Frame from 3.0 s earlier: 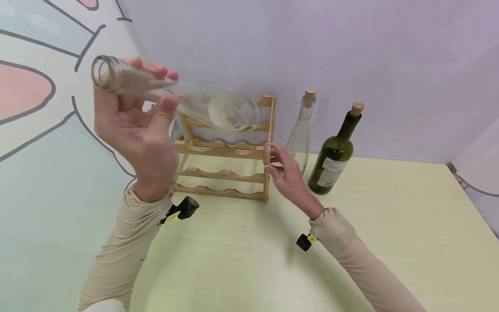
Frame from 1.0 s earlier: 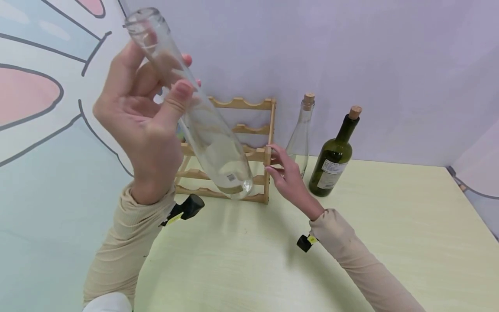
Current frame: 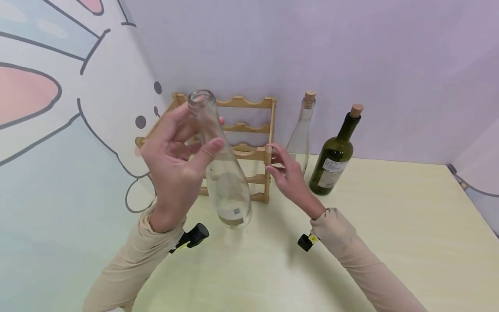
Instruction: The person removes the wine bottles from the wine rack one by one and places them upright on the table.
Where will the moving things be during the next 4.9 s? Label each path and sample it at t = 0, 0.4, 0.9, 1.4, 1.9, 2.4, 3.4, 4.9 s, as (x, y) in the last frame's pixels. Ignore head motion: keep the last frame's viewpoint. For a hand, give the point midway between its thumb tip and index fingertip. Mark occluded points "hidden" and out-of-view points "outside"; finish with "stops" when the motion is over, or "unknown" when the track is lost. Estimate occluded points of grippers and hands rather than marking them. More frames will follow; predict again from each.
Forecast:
uncorked clear glass bottle: (223, 173) (228, 185) (232, 191) (234, 194) (235, 197) (237, 200) stops
left hand: (212, 117) (220, 133) (224, 143) (229, 152) (230, 157) (232, 163) (235, 174) (162, 154)
right hand: (267, 156) (267, 156) (267, 156) (266, 156) (267, 156) (267, 156) (267, 156) (268, 180)

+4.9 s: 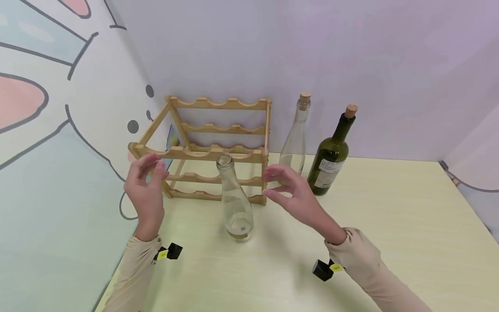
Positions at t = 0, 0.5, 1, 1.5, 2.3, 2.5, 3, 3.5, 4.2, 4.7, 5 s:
uncorked clear glass bottle: (235, 205) (235, 205) (235, 205) (235, 204) (248, 203) (253, 202) (266, 201) (278, 200) (296, 198) (314, 193) (322, 190)
left hand: (155, 159) (132, 151) (135, 142) stops
right hand: (265, 183) (250, 186) (230, 191) (224, 198) (240, 198) (245, 198) (260, 199) (273, 196) (295, 193) (314, 187) (325, 184)

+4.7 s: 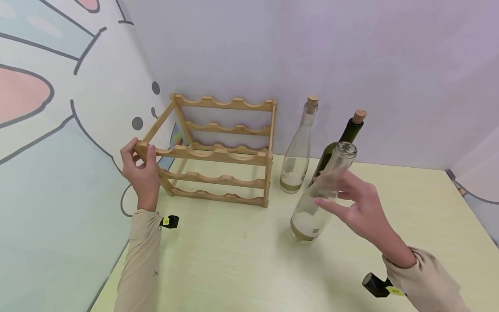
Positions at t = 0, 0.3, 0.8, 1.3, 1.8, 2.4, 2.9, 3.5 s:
uncorked clear glass bottle: (319, 199) (327, 196) (345, 193) (360, 188) (373, 178) (379, 168) (377, 164) (381, 164)
right hand: (320, 193) (331, 190) (351, 185) (369, 178) (382, 167) (389, 156) (388, 151) (393, 150)

